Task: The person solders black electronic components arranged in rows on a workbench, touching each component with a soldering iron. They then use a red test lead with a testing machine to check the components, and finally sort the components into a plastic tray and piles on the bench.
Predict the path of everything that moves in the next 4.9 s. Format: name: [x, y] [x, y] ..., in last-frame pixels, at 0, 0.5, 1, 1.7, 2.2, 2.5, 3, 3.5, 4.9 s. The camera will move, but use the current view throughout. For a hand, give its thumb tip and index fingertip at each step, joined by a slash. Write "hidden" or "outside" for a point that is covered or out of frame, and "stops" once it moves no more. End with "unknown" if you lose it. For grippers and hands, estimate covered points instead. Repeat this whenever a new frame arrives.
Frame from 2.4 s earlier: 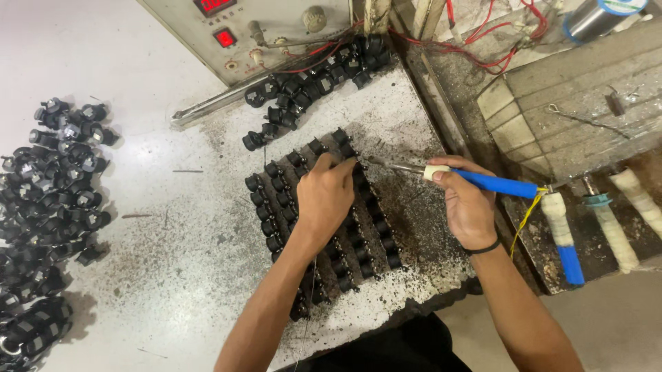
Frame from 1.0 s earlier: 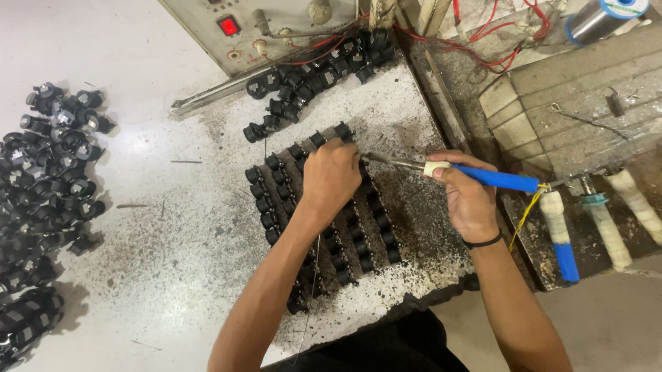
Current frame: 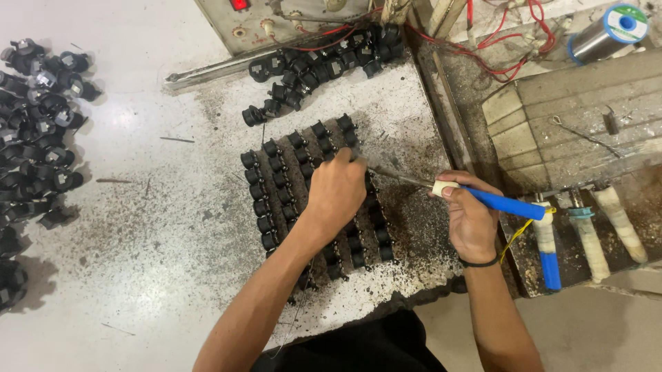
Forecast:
blue-handled soldering iron: [461, 192] [460, 190] [468, 210] [466, 208] [467, 209] [470, 205] [484, 209] [473, 231] [493, 240]
thin strand of solder wire: [311, 262] [314, 267] [308, 289] [305, 303] [306, 305] [305, 306] [300, 311] [302, 319] hidden
left hand: [356, 172]/[360, 167] [358, 169]/[360, 167] [352, 181]/[354, 174] [363, 188]/[367, 183] [362, 187]/[366, 184] [364, 188]/[365, 188] [361, 184]/[359, 181] [368, 206]/[371, 201] [366, 209]/[365, 204]
right hand: [451, 190]/[449, 178] [450, 190]/[446, 178] [459, 212]/[457, 197] [454, 210]/[450, 196] [459, 207]/[454, 195] [457, 206]/[454, 195] [471, 213]/[468, 199] [462, 235]/[459, 216] [478, 244]/[475, 228]

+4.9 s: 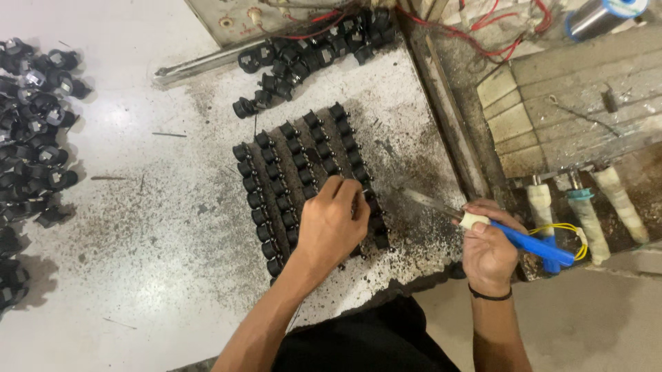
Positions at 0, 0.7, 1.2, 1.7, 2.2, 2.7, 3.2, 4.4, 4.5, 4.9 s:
blue-handled soldering iron: [491, 225] [478, 240] [480, 238] [480, 239] [488, 260] [485, 261] [489, 263] [496, 293] stops
left hand: [361, 198]/[360, 193] [370, 215]/[373, 208] [370, 213]/[373, 206] [372, 209]/[373, 206] [370, 231]/[377, 218] [378, 232]/[382, 224] [380, 236]/[381, 226] [375, 258]/[384, 241] [377, 259]/[385, 242] [382, 259]/[387, 242]
right hand: [476, 231]/[472, 214] [467, 244]/[461, 225] [469, 242]/[463, 225] [470, 242]/[463, 225] [480, 265]/[475, 245] [476, 266]/[468, 249] [480, 268]/[473, 250] [484, 299]/[481, 278] [481, 301]/[479, 279] [485, 298]/[480, 278]

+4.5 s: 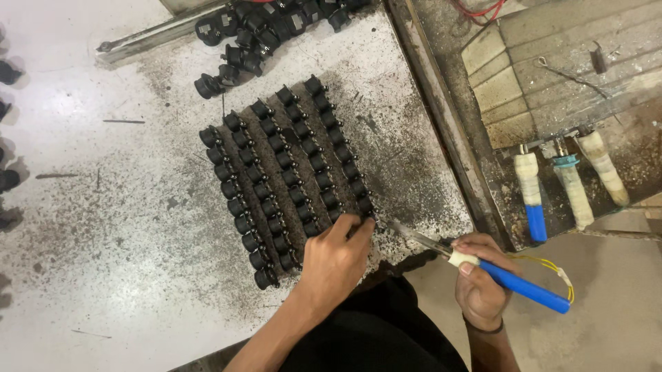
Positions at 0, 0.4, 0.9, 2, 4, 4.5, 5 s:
blue-handled soldering iron: [480, 265] [480, 264] [478, 266] [481, 267] [660, 155] stops
red test lead with taped probes: [481, 8] [481, 8] [481, 8] [481, 8] outside outside [565, 319]
right hand: [467, 272]/[465, 251] [471, 269]/[466, 250] [468, 271]/[464, 252] [474, 271]/[468, 249] [442, 25]/outside outside [601, 224]/[567, 175]

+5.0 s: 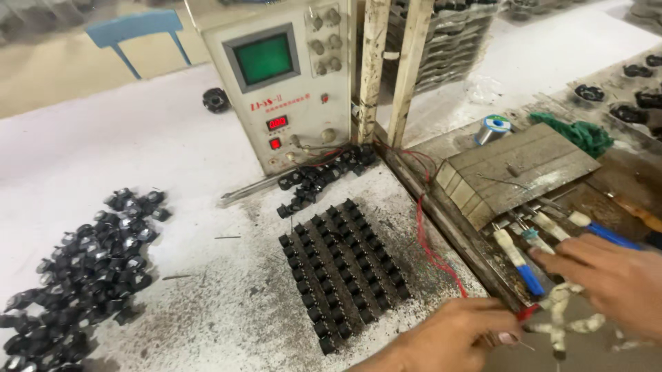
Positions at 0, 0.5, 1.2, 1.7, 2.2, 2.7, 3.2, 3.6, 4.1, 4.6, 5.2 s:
red test lead with taped probes: [538, 308] outside [480, 309] [470, 297] [465, 287] [466, 272] [450, 262] [443, 251] [433, 235] [425, 228] [415, 215]
left hand: [488, 348]/[513, 341] outside outside outside outside outside outside outside outside outside outside/[505, 351]
right hand: [589, 287]/[539, 250] [616, 254]/[618, 228] [437, 288]/[432, 284] [432, 287]/[428, 283] [429, 274]/[425, 270] [424, 263]/[419, 258] [415, 256]/[410, 252] [403, 246]/[400, 244] [396, 233]/[393, 231] [389, 223]/[388, 222] [382, 210]/[381, 209]

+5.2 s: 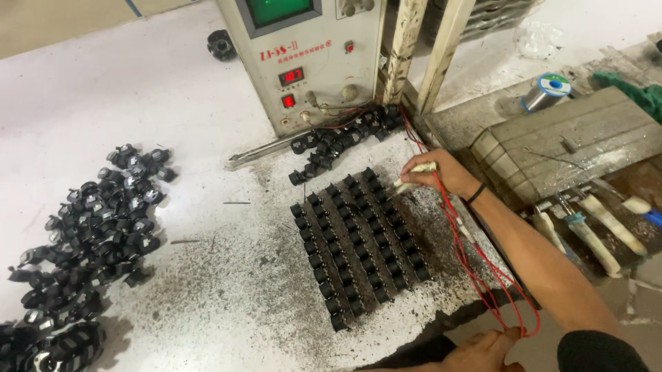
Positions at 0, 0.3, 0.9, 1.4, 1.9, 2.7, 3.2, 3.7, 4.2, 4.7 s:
red test lead with taped probes: [440, 185] [432, 175] [425, 164] [410, 166] [419, 178] [417, 193] [427, 204] [440, 220] [451, 235] [463, 257]
left hand: [521, 369]/[522, 330] [513, 369]/[514, 353] [507, 342]/[510, 318] outside/[506, 370] outside/[524, 350] outside outside/[521, 363] outside outside outside
right hand: [404, 179]/[402, 177] [395, 169]/[394, 167] [388, 158]/[387, 157] [375, 161]/[376, 159] [383, 174]/[381, 172] [381, 189]/[380, 184] [390, 199]/[388, 195] [402, 214]/[399, 210] [412, 227]/[409, 223] [420, 244]/[418, 237]

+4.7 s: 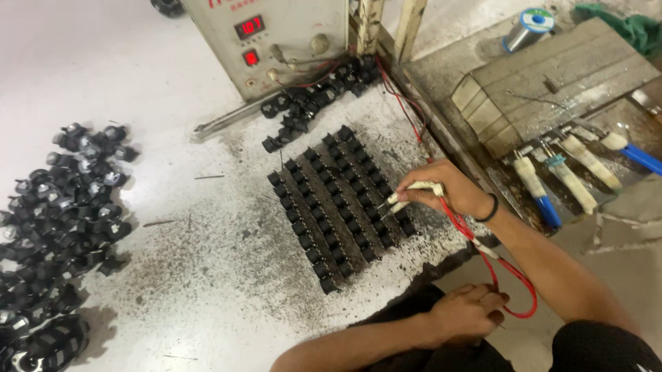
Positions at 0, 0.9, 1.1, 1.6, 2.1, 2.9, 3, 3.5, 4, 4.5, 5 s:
red test lead with taped probes: [446, 208] [444, 216] [467, 237] [454, 233] [435, 248] [444, 239] [438, 234] [428, 230] [419, 218] [410, 203] [404, 188]
left hand: [484, 331]/[492, 318] [480, 328]/[493, 315] [486, 328]/[492, 318] [486, 328]/[489, 319] [489, 328]/[490, 321] [484, 324]/[493, 314] [484, 328]/[497, 316] [493, 321]/[497, 306] [491, 328]/[491, 316] [500, 317]/[511, 292] [493, 328]/[495, 317]
right hand: [403, 199]/[401, 193] [403, 210]/[398, 205] [421, 223]/[417, 215] [410, 228]/[407, 221] [392, 239]/[390, 233] [398, 231]/[392, 225] [396, 227]/[393, 221] [389, 221]/[386, 216] [379, 209]/[374, 203] [371, 196]/[367, 191] [364, 181]/[362, 176]

